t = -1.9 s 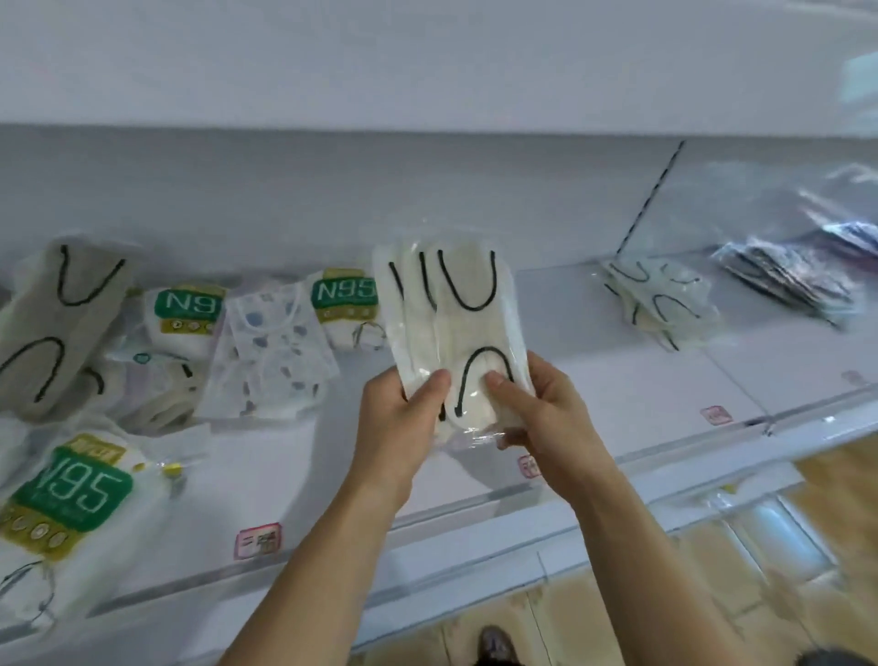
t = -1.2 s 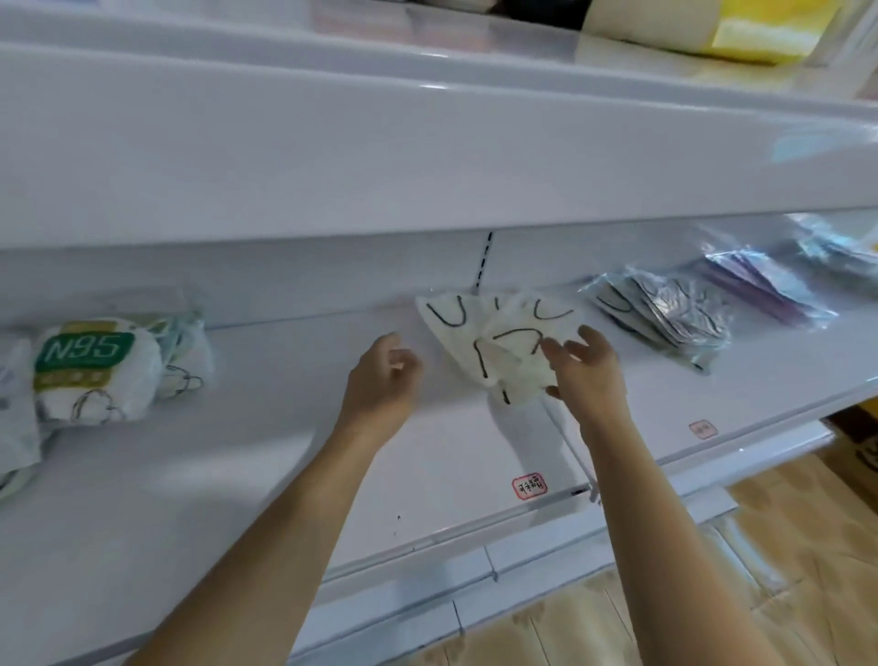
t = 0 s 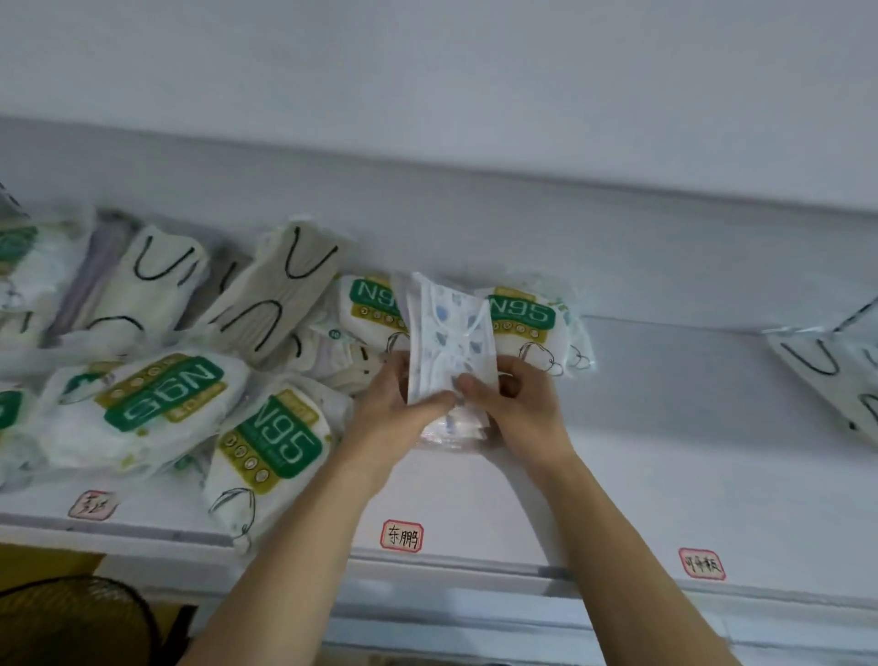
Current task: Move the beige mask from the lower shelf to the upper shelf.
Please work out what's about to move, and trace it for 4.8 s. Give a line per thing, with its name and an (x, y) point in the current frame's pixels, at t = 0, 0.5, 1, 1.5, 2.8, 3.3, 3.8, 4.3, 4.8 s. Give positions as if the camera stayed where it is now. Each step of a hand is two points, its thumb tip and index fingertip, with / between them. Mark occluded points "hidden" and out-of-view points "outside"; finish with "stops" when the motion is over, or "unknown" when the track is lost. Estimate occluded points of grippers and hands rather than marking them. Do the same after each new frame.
white patterned masks: (453, 354) (467, 365) (531, 353) (701, 405) outside outside outside stops
cream masks with black loops: hidden (414, 291) (481, 285) (653, 406) outside outside outside outside outside
beige masks with black loops: hidden hidden (420, 300) (623, 366) hidden hidden hidden outside outside
purple masks: hidden (352, 346) (395, 335) (591, 397) outside outside outside outside outside
left hand: (460, 401)/(435, 361) (428, 396)/(459, 390) (515, 396)/(507, 367) (712, 432)/(689, 423) outside outside outside outside outside
right hand: (461, 383)/(469, 369) (479, 391)/(476, 357) (539, 394)/(547, 367) (781, 446)/(769, 418) outside outside outside outside outside

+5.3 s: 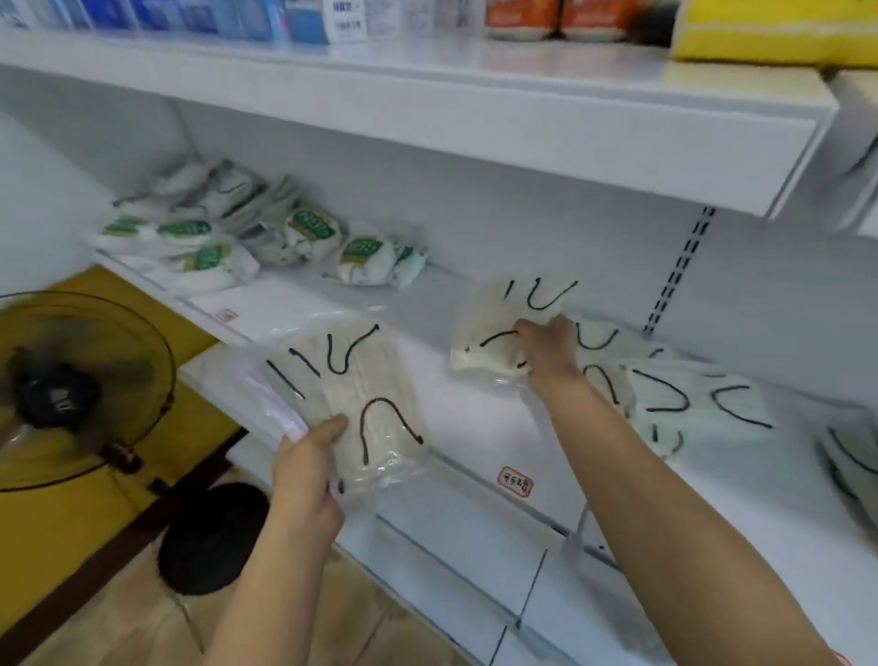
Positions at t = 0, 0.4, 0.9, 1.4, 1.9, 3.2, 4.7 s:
cream masks with black loops: (510, 327) (606, 369) (599, 370) stops
beige masks with black loops: (359, 401) (472, 389) (808, 455) outside outside stops
purple masks: (274, 401) (408, 361) (717, 394) outside outside hidden hidden
N95 mask pack: (364, 257) (364, 257) (364, 257) (364, 257) (364, 257) (364, 257) (333, 237)
left hand: (351, 416)/(341, 405) (458, 402)/(454, 382) (756, 449)/(777, 446) outside/(864, 502) outside (294, 329)/(300, 316) (303, 259)/(318, 253)
right hand: (516, 330)/(517, 324) (612, 356)/(663, 326) outside outside outside (340, 333)/(342, 310) (347, 255)/(364, 244)

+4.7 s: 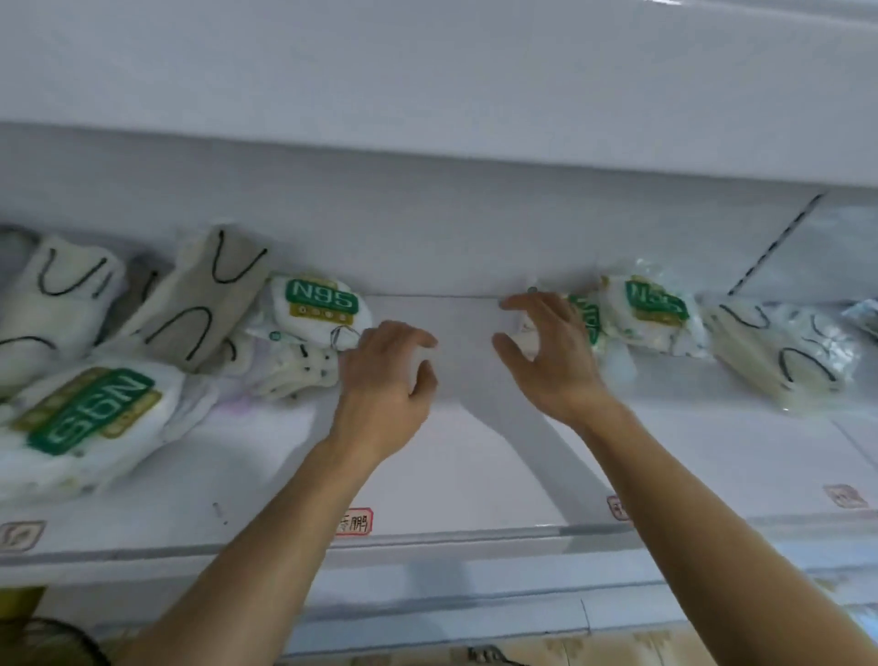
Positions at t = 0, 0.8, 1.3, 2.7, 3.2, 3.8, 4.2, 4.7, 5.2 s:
N95 mask pack: (320, 309) (489, 270) (516, 302) stops
white patterned masks: (295, 364) hidden hidden (388, 361) (418, 357) (700, 374) outside outside outside
cream masks with black loops: hidden (294, 334) (278, 329) (302, 363) (316, 373) (631, 388) outside outside outside
beige masks with black loops: hidden hidden hidden hidden hidden (550, 370) outside outside outside
left hand: (424, 364)/(430, 345) (300, 404)/(301, 387) (248, 423)/(253, 398) (353, 399)/(346, 375) (341, 407)/(342, 375) (639, 418)/(658, 416) outside outside outside
right hand: (500, 335)/(503, 309) (523, 289)/(512, 257) (298, 341)/(331, 327) (406, 384)/(409, 362) (424, 385)/(429, 376) (708, 400)/(712, 395) outside outside outside

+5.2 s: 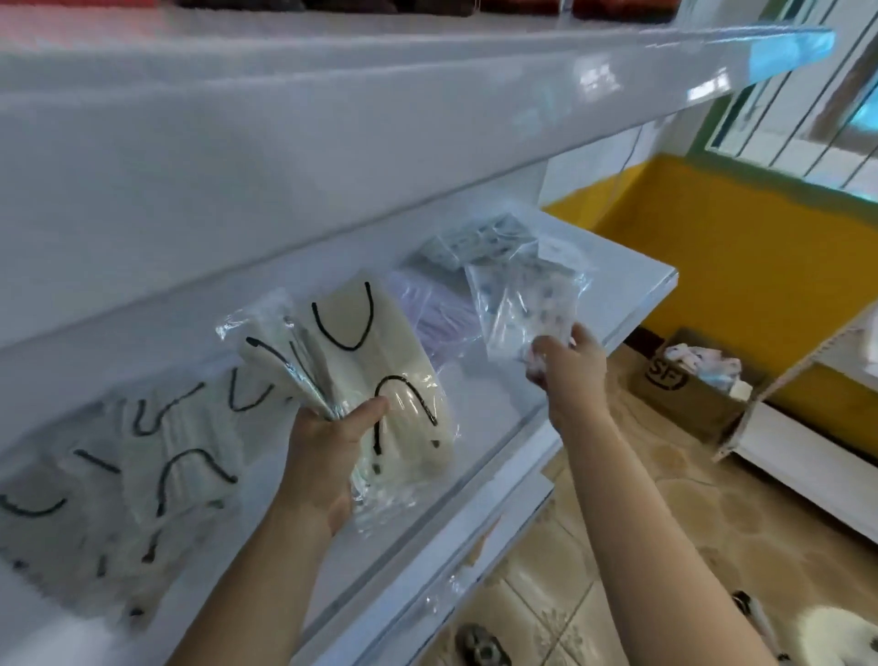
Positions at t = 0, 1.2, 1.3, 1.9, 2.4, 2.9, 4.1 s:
white patterned masks: (528, 302) (453, 267) (453, 267) (453, 267) (453, 267) (453, 267) hidden
cream masks with black loops: (381, 378) (243, 461) (200, 495) outside outside stops
beige masks with black loops: (285, 354) outside outside outside hidden (34, 608) outside
left hand: (386, 404)/(378, 382) (202, 596)/(167, 592) (143, 640)/(98, 637) outside unknown
right hand: (539, 348)/(537, 327) (300, 442)/(278, 452) (248, 488)/(225, 490) outside outside (86, 569)/(82, 540) outside

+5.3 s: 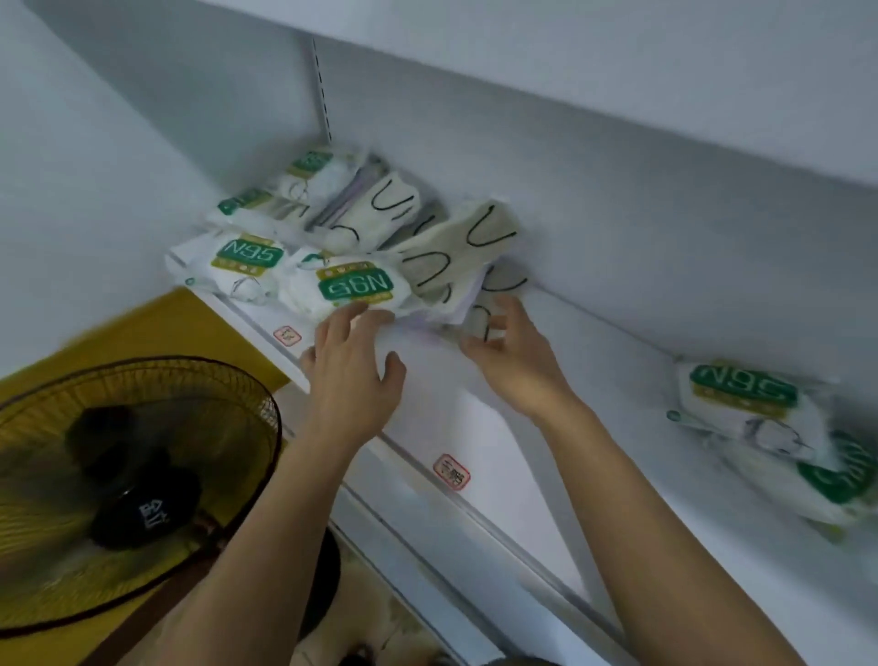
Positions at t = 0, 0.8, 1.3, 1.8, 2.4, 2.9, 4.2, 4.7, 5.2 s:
beige masks with black loops: (456, 250) (506, 258) (603, 364) (608, 399) (600, 398) (604, 407) (532, 373) stops
cream masks with black loops: hidden (398, 230) (526, 280) (582, 338) (593, 373) (543, 342) (578, 350) (644, 371) outside
left hand: (394, 355)/(387, 315) (390, 301)/(397, 281) (545, 326)/(543, 331) (566, 348)/(563, 364) (598, 381)/(564, 377) (555, 343)/(536, 321) (580, 393)/(599, 379) (657, 442)/(666, 417) outside
right hand: (459, 337)/(485, 304) (490, 234)/(520, 229) (597, 330)/(637, 326) (615, 382)/(640, 372) (630, 388)/(651, 383) (634, 391)/(648, 389) (621, 416)/(636, 403) (676, 442)/(697, 438) outside

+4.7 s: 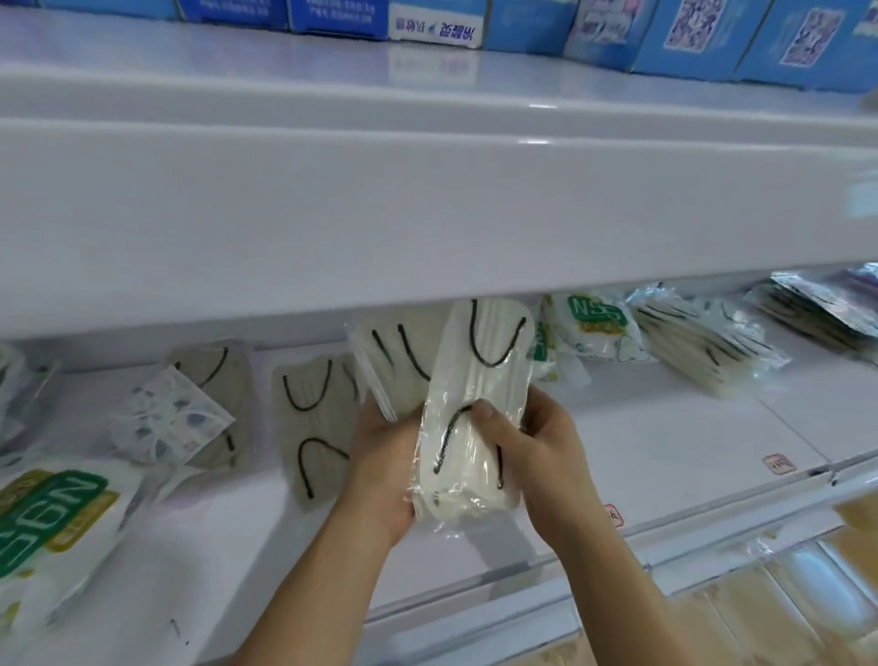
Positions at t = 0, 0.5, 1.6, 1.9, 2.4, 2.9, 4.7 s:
cream masks with black loops: (460, 405) (730, 359) outside (851, 304) (845, 314) (845, 314) hidden
white patterned masks: hidden hidden (653, 352) (666, 376) (668, 392) (716, 395) outside
left hand: (474, 424)/(458, 395) (630, 368)/(604, 344) (732, 355)/(712, 340) (705, 365)/(689, 345) (710, 370)/(685, 360) (757, 381)/(749, 371) outside
right hand: (477, 408)/(483, 393) (673, 386)/(667, 394) (761, 354)/(761, 330) (752, 308)/(754, 287) (787, 342)/(793, 318) (837, 365)/(829, 356) outside

